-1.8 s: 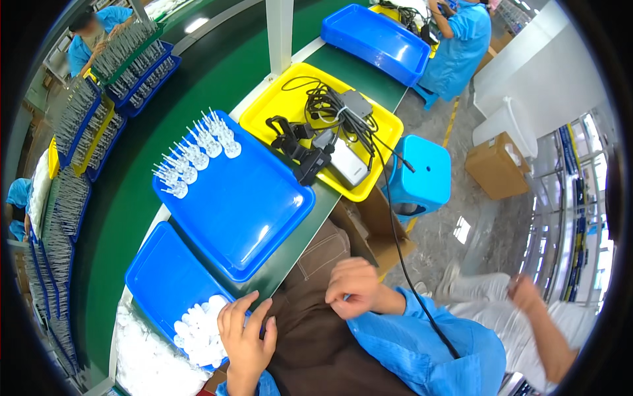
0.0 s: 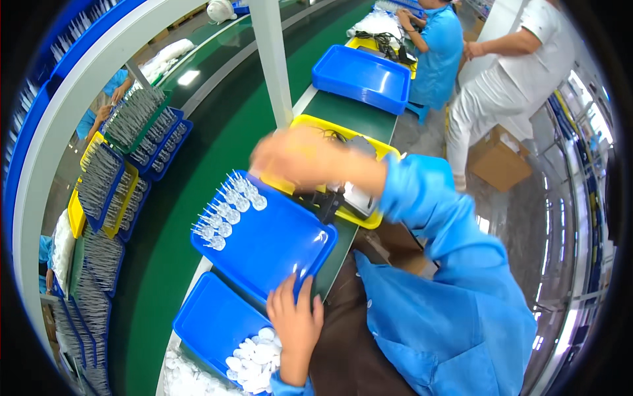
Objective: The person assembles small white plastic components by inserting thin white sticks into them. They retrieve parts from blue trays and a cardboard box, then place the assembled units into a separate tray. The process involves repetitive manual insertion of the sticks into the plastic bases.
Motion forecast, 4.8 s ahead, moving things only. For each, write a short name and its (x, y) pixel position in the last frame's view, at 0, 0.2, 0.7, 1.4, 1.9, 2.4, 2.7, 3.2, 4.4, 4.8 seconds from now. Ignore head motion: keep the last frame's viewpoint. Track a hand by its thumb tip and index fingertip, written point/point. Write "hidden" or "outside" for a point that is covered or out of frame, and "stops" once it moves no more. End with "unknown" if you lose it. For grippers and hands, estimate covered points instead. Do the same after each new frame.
silver power bank: (358, 199) (358, 199) (358, 199) (354, 190) (361, 187) (349, 165) (313, 149) stops
gray box with bundled black cables: (360, 148) (363, 152) (352, 154) (375, 134) (380, 143) (388, 145) (370, 175) (367, 178) (380, 161) (380, 161)
black strap-mounted camera: (324, 203) (324, 203) (316, 169) (314, 178) (314, 178) (325, 151) (309, 127) (311, 128) (311, 128) (319, 151)
left hand: (316, 296)/(309, 274) (330, 235)/(320, 208) (319, 203)/(320, 177) (370, 220)/(369, 198) (359, 202)/(351, 190) (342, 193)/(357, 175) (303, 182)/(315, 173) (367, 240)/(367, 222) (367, 242)/(369, 232) (370, 293)/(371, 285)
right hand: (270, 229)/(274, 213) (359, 140)/(374, 134) (350, 157)/(359, 148) (379, 126)/(372, 118) (387, 137)/(375, 129) (396, 139)/(386, 132) (397, 169)/(397, 159) (368, 193)/(366, 159) (373, 158)/(367, 148) (318, 184)/(312, 174)

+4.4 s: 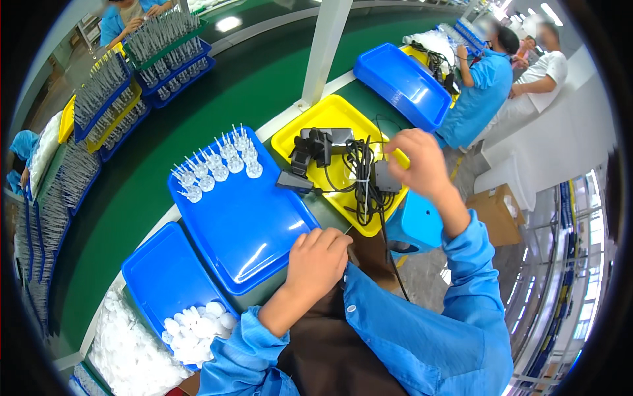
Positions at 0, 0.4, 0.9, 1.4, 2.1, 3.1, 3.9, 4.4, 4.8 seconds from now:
silver power bank: (331, 140) (331, 140) (331, 140) (318, 145) stops
black strap-mounted camera: (308, 156) (330, 140) (342, 121) stops
blue tray of white round parts: (180, 293) (180, 293) (180, 293) (180, 293) (180, 293) (173, 291) (153, 284) stops
left hand: (347, 252)/(353, 242) (334, 306)/(338, 298) (284, 329)/(286, 320) (253, 331)/(253, 318) (248, 325)/(239, 306) (244, 318)/(239, 305) (151, 306)/(122, 282) (161, 303)/(132, 284) (160, 301)/(129, 283)
right hand: (384, 169)/(383, 157) (318, 174)/(317, 162) (347, 123)/(351, 112) (321, 158)/(306, 131) outside (268, 292)/(256, 280) (101, 294)/(79, 245) (41, 240)/(25, 167) (128, 283)/(77, 220)

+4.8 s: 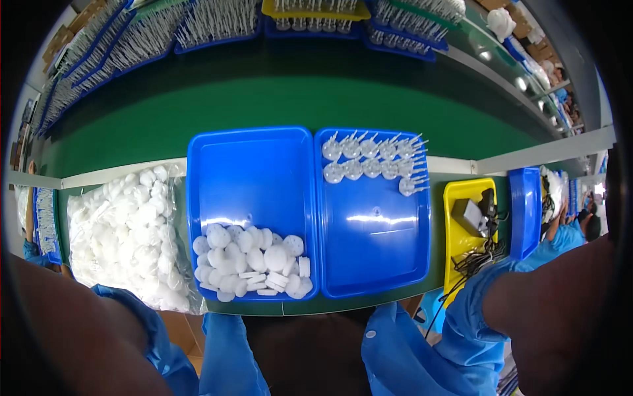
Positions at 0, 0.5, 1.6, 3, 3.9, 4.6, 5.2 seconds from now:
blue tray of white round parts: (253, 213) (253, 213) (206, 243) (247, 242) (253, 239) stops
cardboard box of packed containers: hidden hidden (151, 347) (151, 347) (194, 325) (229, 308) (215, 320)
left hand: (251, 248)/(230, 207) (153, 289)/(98, 244) (114, 223)/(114, 220) (307, 286)/(303, 262) (240, 318)/(234, 304) (244, 274)/(244, 278) (208, 312)/(205, 305)
right hand: (517, 353)/(557, 302) (369, 332)/(368, 287) (308, 240)/(303, 247) (313, 345)/(298, 342) (295, 309)/(277, 293) (298, 310)/(281, 294) (300, 296)/(281, 282)

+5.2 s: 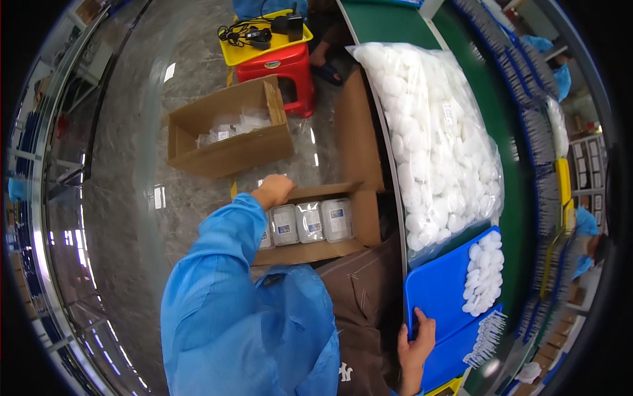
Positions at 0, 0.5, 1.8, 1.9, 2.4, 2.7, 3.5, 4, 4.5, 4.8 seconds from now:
cardboard box of packed containers: (307, 223) (285, 220) (285, 220) (285, 220) (285, 220) (285, 220) (285, 220) (285, 220) (292, 219) (292, 207)
empty cardboard box: (358, 134) (355, 122) (70, 163) (56, 243) outside stops
cardboard box with loose plastic packaging: (228, 129) (228, 129) (228, 129) (228, 129) (228, 129) (228, 129) (249, 116) (282, 110) stops
left hand: (284, 195)/(291, 189) (375, 149)/(378, 138) (86, 171)/(83, 128) (63, 221)/(47, 194) (109, 273)/(101, 266) (172, 204)/(166, 182) (274, 149)/(280, 139) (327, 141)/(325, 120) (306, 245)/(317, 236) (305, 228)/(316, 219)
right hand: (404, 326)/(418, 310) (411, 329)/(422, 313) (404, 314)/(417, 301) (406, 312)/(417, 299) (409, 314)/(417, 301) (411, 322)/(419, 308) (407, 331)/(417, 314) (404, 333)/(416, 316) (401, 327)/(413, 311) (396, 324)/(411, 309)

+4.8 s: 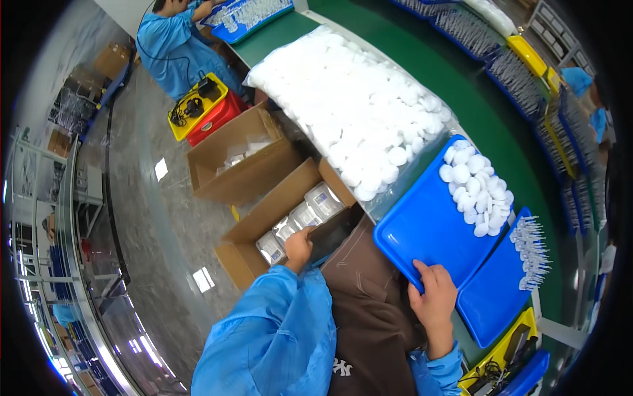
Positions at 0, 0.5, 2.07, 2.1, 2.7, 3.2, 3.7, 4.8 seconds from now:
cardboard box of packed containers: (289, 226) (283, 213) hidden hidden hidden hidden hidden hidden
clear plastic container: hidden hidden (344, 226) (371, 222) (466, 247) (444, 301) (385, 274) (400, 284)
clear plastic lid with label: hidden hidden (348, 221) (375, 217) (496, 270) (500, 341) (460, 324) (401, 360)
bunch of thin white sticks: hidden hidden hidden hidden hidden (401, 283) (361, 256) (371, 261)
left hand: (308, 238)/(314, 226) (307, 227)/(318, 210) (271, 207)/(308, 203) (294, 207)/(329, 205) (451, 253)/(445, 278) (458, 278)/(444, 307) (408, 246)/(389, 293) (420, 252)/(403, 297)
right hand: (413, 284)/(418, 263) (408, 294)/(411, 274) (366, 345)/(400, 306) (375, 336)/(414, 294) (501, 330)/(511, 307) (476, 370)/(494, 350) (449, 355)/(455, 337) (405, 371)/(400, 365)

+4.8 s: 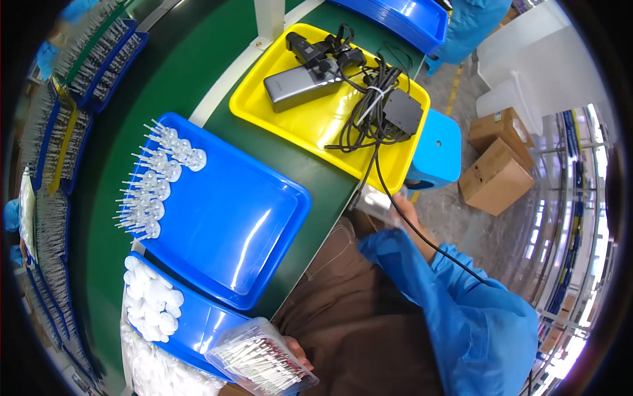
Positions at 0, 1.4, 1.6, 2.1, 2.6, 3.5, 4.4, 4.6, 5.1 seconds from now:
blue tray of white round parts: (188, 317) (185, 319) (190, 310) (175, 300) (177, 296) (172, 304) stops
clear plastic container: (262, 359) (267, 275) (274, 253) (241, 268) (190, 309) (193, 289) (200, 268) (197, 276) (195, 280)
bunch of thin white sticks: (260, 360) (267, 276) (272, 256) (236, 271) (189, 329) stops
thin white liner sheet: hidden hidden hidden hidden (188, 328) (189, 321) (156, 364) (181, 359) (213, 335)
left hand: (229, 352)/(277, 334) (264, 340)/(246, 334) (273, 331)/(259, 326) (248, 341)/(240, 338) (230, 337)/(222, 336) (213, 336)/(206, 335) (144, 358)/(142, 343) (169, 355)/(168, 343) (212, 339)/(198, 330)
right hand: (392, 193)/(385, 201) (252, 238)/(236, 275) (263, 223)/(252, 245) (240, 242)/(228, 245) (210, 318)/(164, 279) (210, 315)/(177, 248) (202, 270)/(186, 235) (193, 270)/(184, 243) (198, 286)/(185, 241)

